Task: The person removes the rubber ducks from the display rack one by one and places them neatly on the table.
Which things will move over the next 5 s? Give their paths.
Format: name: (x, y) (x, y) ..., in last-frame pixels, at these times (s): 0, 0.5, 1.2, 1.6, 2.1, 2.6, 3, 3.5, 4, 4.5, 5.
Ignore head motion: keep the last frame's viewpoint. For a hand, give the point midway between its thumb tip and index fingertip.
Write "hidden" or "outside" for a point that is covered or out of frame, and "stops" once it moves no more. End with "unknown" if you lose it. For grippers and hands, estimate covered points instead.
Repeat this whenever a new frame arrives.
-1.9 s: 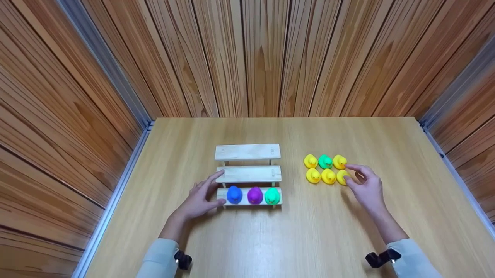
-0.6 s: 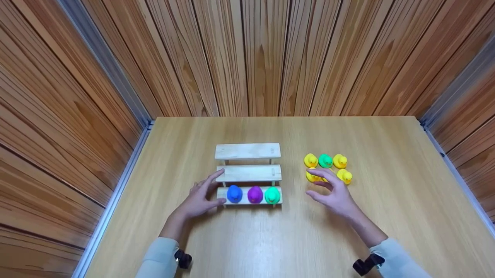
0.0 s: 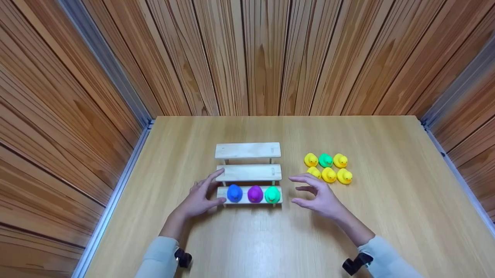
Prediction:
green rubber duck: (272, 195) (272, 195) (271, 195) (271, 196) (271, 196) (272, 195) (277, 194) (285, 193) (299, 191) (312, 189) (315, 191)
right hand: (295, 190) (284, 193) (274, 196) (272, 197) (271, 198) (273, 198) (278, 196) (288, 194) (301, 192) (316, 190) (319, 193)

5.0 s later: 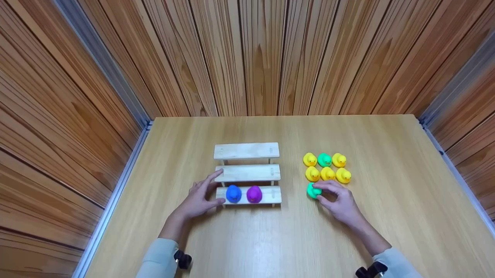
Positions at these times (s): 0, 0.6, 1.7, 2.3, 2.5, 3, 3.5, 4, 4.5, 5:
right hand: (318, 192) (319, 193) (318, 188) (309, 185) (303, 185) (290, 187) (279, 189) (271, 192) (259, 195) (255, 198)

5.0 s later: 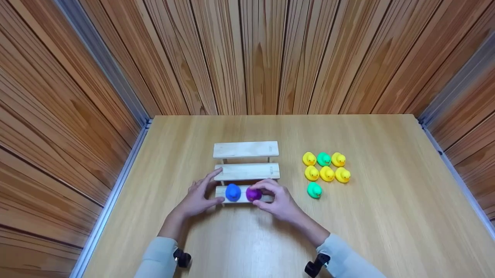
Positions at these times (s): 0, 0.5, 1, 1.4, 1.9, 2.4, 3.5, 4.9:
purple rubber duck: (254, 194) (253, 194) (253, 194) (253, 194) (254, 194) (259, 193) (289, 190) (332, 185)
right hand: (254, 197) (252, 196) (253, 197) (253, 199) (253, 198) (260, 197) (291, 193) (336, 188)

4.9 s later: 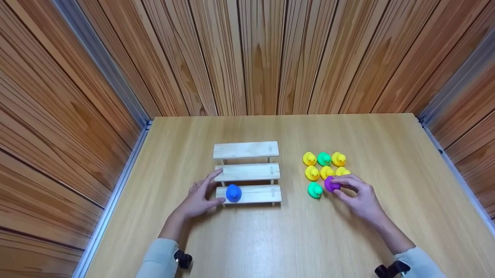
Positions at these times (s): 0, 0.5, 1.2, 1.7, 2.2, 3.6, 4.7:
right hand: (336, 188) (336, 191) (336, 192) (337, 190) (335, 183) (286, 186) (251, 190)

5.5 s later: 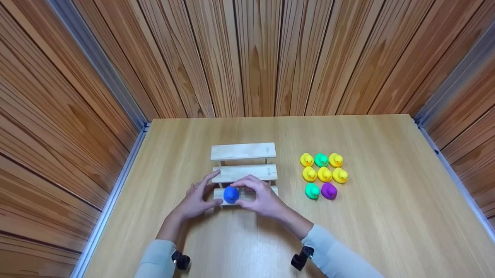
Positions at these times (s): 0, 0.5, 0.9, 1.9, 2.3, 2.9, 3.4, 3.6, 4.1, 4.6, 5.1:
blue rubber duck: (231, 195) (231, 195) (231, 196) (232, 198) (233, 197) (241, 196) (253, 195) (258, 194) (270, 191) (286, 187) (305, 183)
right hand: (236, 195) (233, 197) (233, 198) (233, 201) (233, 200) (242, 199) (255, 198) (260, 198) (271, 193) (289, 189) (307, 187)

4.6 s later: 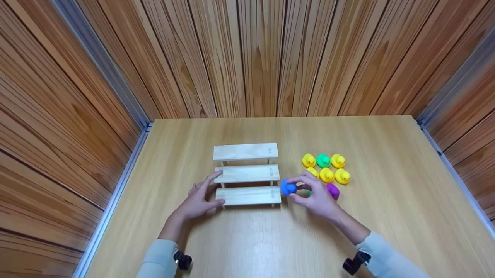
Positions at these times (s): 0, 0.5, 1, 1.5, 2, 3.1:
blue rubber duck: (288, 188) (307, 184) (327, 179) (342, 181) (349, 185) (348, 192)
right hand: (291, 189) (309, 188) (329, 182) (345, 184) (352, 189) (352, 195)

